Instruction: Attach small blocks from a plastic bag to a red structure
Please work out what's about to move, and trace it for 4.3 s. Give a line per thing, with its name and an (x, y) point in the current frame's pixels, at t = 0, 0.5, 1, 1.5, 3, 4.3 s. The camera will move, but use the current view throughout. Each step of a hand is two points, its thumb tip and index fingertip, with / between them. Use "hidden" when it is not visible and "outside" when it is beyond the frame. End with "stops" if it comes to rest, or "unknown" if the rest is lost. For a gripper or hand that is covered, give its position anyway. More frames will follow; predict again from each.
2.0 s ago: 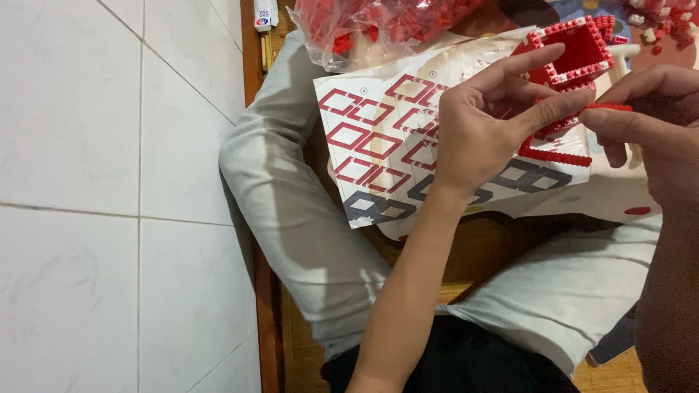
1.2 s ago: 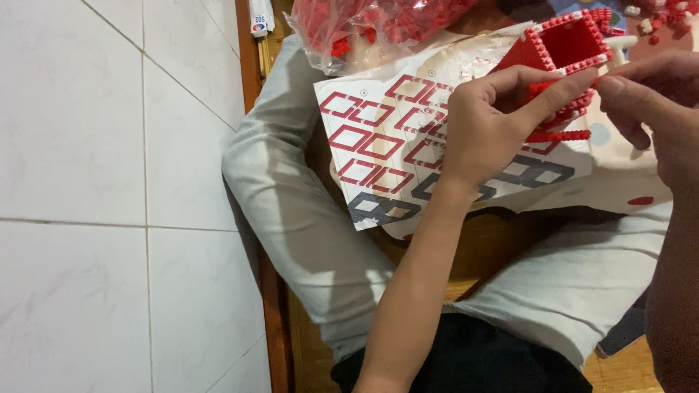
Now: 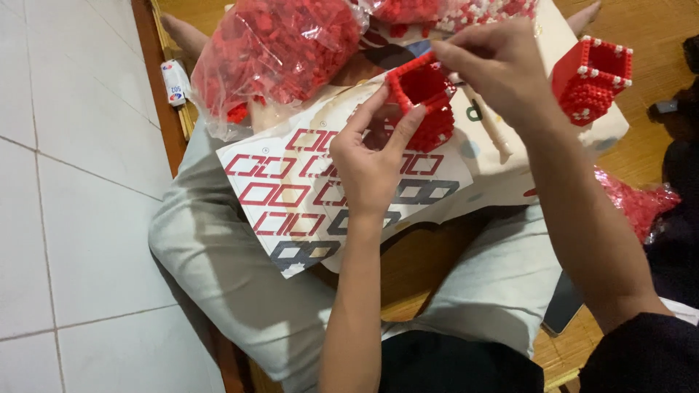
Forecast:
U-shaped red block frame: (402, 83) (408, 84) (411, 82) (412, 82) (412, 82) (421, 83)
right hand: (435, 50)/(434, 66) (433, 44)/(434, 47) (437, 46)/(432, 56) (437, 48)/(431, 54) (439, 48)/(437, 41) (437, 47)/(442, 49)

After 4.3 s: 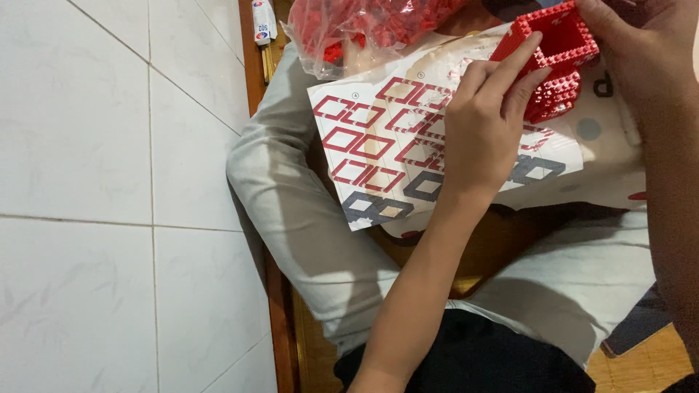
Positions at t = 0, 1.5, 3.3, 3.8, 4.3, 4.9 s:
U-shaped red block frame: (548, 36) (548, 35) (479, 62) (470, 21) (476, 16) (467, 71)
left hand: (540, 79)/(530, 35) (540, 79)/(531, 37) (530, 67)/(531, 72) (491, 80)/(495, 95) (497, 80)/(503, 84) (508, 75)/(506, 77)
right hand: outside (584, 1)/outside outside (344, 46)/(364, 65) (354, 46)/(369, 71) (373, 41)/(388, 42)

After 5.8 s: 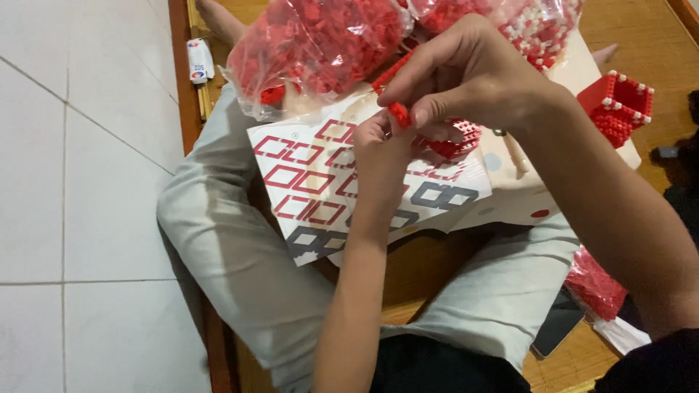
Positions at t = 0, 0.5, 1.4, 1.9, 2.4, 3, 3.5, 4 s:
U-shaped red block frame: (388, 76) (384, 83) (429, 113) (460, 150) (454, 150) (450, 160) stops
small red block: (400, 114) (477, 91) (463, 89) (473, 110) (479, 109) (461, 120) stops
left hand: (426, 104)/(435, 116) (428, 104)/(430, 100) (471, 136)/(460, 109) (460, 128)/(454, 110) (462, 127)/(461, 112) (451, 121)/(455, 107) stops
right hand: (415, 125)/(388, 105) (484, 99)/(474, 79) (467, 100)/(461, 95) (476, 118)/(470, 113) (481, 119)/(477, 106) (468, 128)/(467, 110) (461, 133)/(464, 118) (465, 129)/(465, 118)

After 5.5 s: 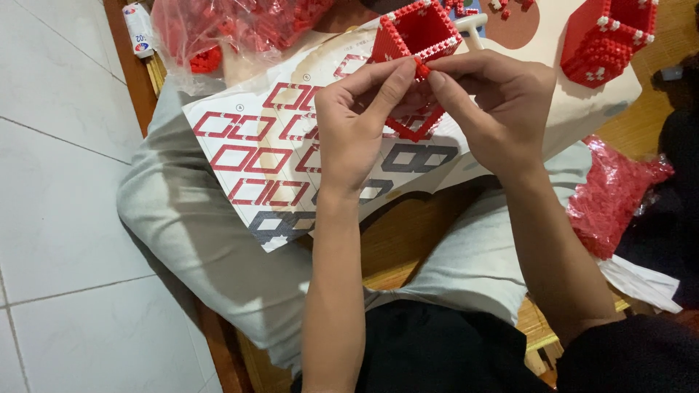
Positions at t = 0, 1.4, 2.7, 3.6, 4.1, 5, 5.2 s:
left hand: (409, 72)/(417, 59) (410, 75)/(418, 61) (410, 74)/(419, 62) (415, 80)/(417, 62) (414, 91)/(415, 72) (410, 90)/(417, 74) (408, 87)/(415, 73)

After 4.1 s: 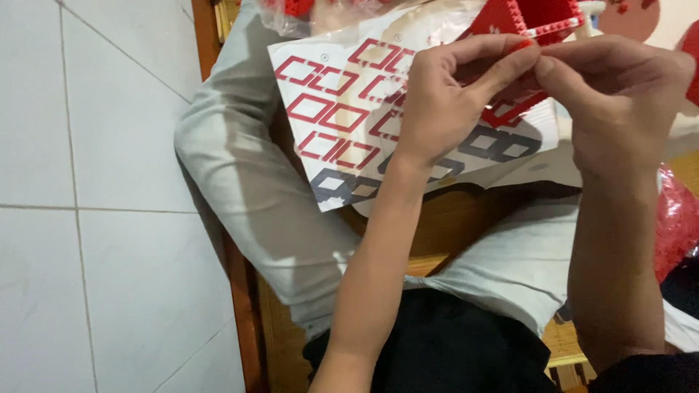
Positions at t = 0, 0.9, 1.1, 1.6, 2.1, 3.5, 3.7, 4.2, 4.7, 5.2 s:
U-shaped red block frame: (508, 107) (507, 104) (507, 104) (508, 100) (505, 102) (494, 115) (490, 121) (481, 119) (483, 92) (492, 57)
small red block: hidden hidden hidden hidden hidden hidden hidden hidden outside (532, 44)
left hand: (532, 63)/(531, 44) (525, 61)/(531, 47) (525, 57)/(531, 45) (524, 47)/(530, 33) (520, 47)/(529, 35) (492, 62)/(477, 77) (482, 90)/(481, 66) (496, 74)/(475, 73) (485, 24)/(489, 16) (517, 27)/outside
right hand: (540, 53)/(541, 50) (538, 55)/(547, 59) (536, 50)/(544, 54) (538, 39)/(538, 39) (530, 39)/(534, 45) outside/(418, 2) outside (296, 11)/(277, 2) outside (541, 55)/(546, 25)

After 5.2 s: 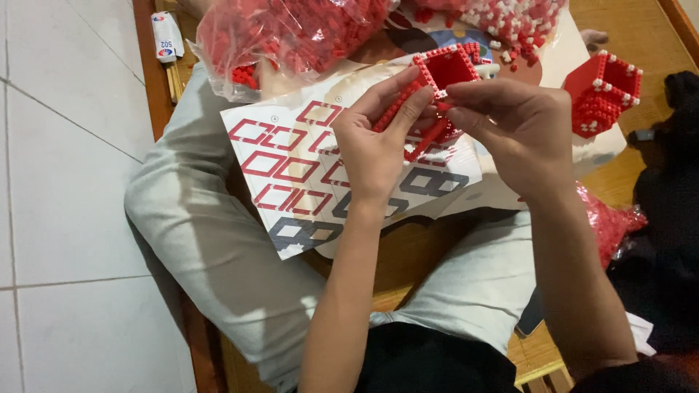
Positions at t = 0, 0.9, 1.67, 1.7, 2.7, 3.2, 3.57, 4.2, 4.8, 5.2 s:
left hand: (426, 96)/(416, 69) (433, 101)/(424, 79) (437, 105)/(430, 84) (437, 105)/(430, 84) (451, 117)/(430, 86) (454, 116)/(426, 79) (455, 119)/(428, 87) (444, 107)/(430, 90) (445, 105)/(413, 63) (445, 108)/(408, 62)
right hand: (450, 113)/(449, 92) (448, 115)/(446, 113) (451, 118)/(448, 117) (452, 118)/(449, 117) (449, 115)/(448, 117) (447, 117)/(446, 124) (448, 123)/(442, 124) (443, 111)/(440, 119) (443, 105)/(446, 118) (444, 111)/(444, 107)

